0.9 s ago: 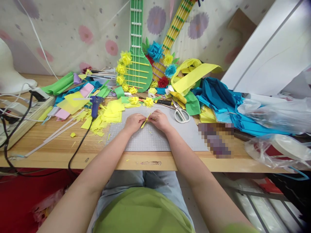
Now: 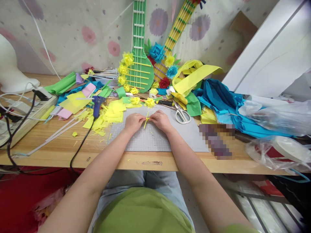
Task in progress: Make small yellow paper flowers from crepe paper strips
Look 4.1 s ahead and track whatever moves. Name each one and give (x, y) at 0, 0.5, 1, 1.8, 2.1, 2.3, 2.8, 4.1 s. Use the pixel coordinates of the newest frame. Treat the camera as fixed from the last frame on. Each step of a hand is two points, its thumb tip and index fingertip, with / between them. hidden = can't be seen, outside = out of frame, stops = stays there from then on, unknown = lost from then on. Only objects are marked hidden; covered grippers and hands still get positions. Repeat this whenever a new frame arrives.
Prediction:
yellow crepe paper strip flower: (147, 120) (148, 118) (149, 118) (147, 114) (142, 114) stops
left hand: (145, 119)/(145, 119) (144, 119)/(144, 118) (143, 119)/(144, 117) (140, 116)/(140, 116) (136, 116)/(137, 111) (135, 114)/(134, 104) (133, 113)/(136, 108) (136, 114)/(138, 109)
right hand: (148, 119)/(148, 119) (152, 118)/(151, 118) (155, 116)/(153, 113) (156, 116)/(155, 113) (167, 107)/(165, 106) (169, 106)/(167, 105) (171, 108)/(168, 105) (172, 82)/(169, 85)

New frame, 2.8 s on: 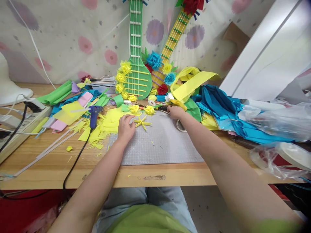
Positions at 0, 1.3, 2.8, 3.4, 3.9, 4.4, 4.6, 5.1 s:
thin wooden stick: hidden (172, 87) (166, 126) (168, 130) stops
left hand: (132, 122)/(135, 116) (135, 123)/(137, 118) (143, 130)/(145, 127) (144, 131)/(146, 128) (143, 129)/(146, 126) (144, 130)/(147, 126) (142, 130)/(147, 126) (143, 128)/(146, 121)
right hand: (171, 115)/(168, 111) (171, 90)/(168, 92) (150, 128)/(144, 125) (147, 132)/(146, 130) (148, 130)/(149, 130) (149, 129)/(149, 130) stops

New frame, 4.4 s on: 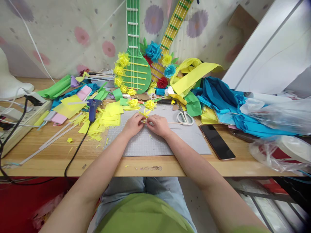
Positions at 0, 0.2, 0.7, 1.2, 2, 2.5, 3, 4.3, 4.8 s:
left hand: (142, 123)/(146, 120) (141, 123)/(145, 120) (141, 121)/(145, 115) (141, 121)/(145, 113) (142, 122)/(145, 113) (143, 120)/(145, 112) (143, 120)/(145, 111) (140, 120)/(143, 119) (138, 119)/(142, 117)
right hand: (147, 123)/(147, 123) (147, 122)/(148, 123) (147, 121)/(148, 121) (149, 120)/(147, 119) (149, 120)/(147, 119) (150, 120)/(147, 118) (150, 119)/(148, 117) (151, 120)/(151, 117) (148, 124)/(144, 122)

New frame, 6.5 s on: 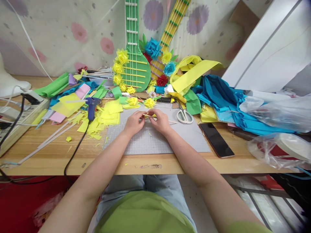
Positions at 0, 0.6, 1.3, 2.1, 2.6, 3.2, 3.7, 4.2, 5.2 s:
left hand: (143, 119)/(147, 114) (142, 118)/(146, 113) (143, 119)/(145, 119) (146, 122)/(144, 122) (147, 120)/(144, 122) (146, 119)/(144, 117) (146, 118)/(145, 118) (146, 120)/(144, 119) (145, 122)/(144, 121)
right hand: (151, 117)/(148, 114) (149, 118)/(146, 115) (150, 118)/(149, 117) (150, 120)/(149, 117) (151, 118)/(151, 119) (147, 117)/(150, 120) (148, 117)/(151, 121) (148, 121)/(148, 118) (148, 121)/(148, 122)

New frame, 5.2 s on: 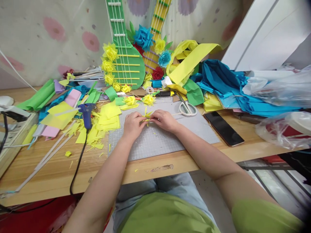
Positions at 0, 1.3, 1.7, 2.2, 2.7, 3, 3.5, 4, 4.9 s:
right hand: (150, 120)/(151, 121) (149, 120)/(149, 118) (149, 118)/(149, 118) (148, 118)/(148, 118) (149, 118)/(149, 118) (148, 118)/(149, 119) (147, 121)/(146, 116) (147, 120)/(148, 119) (147, 120)/(148, 119)

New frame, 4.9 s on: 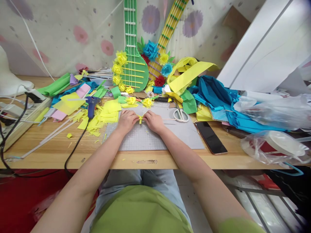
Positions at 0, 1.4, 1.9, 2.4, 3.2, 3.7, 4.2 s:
yellow crepe paper strip flower: (140, 119) (140, 114) stops
left hand: (139, 120)/(139, 119) (138, 116)/(139, 114) (138, 114)/(138, 114) stops

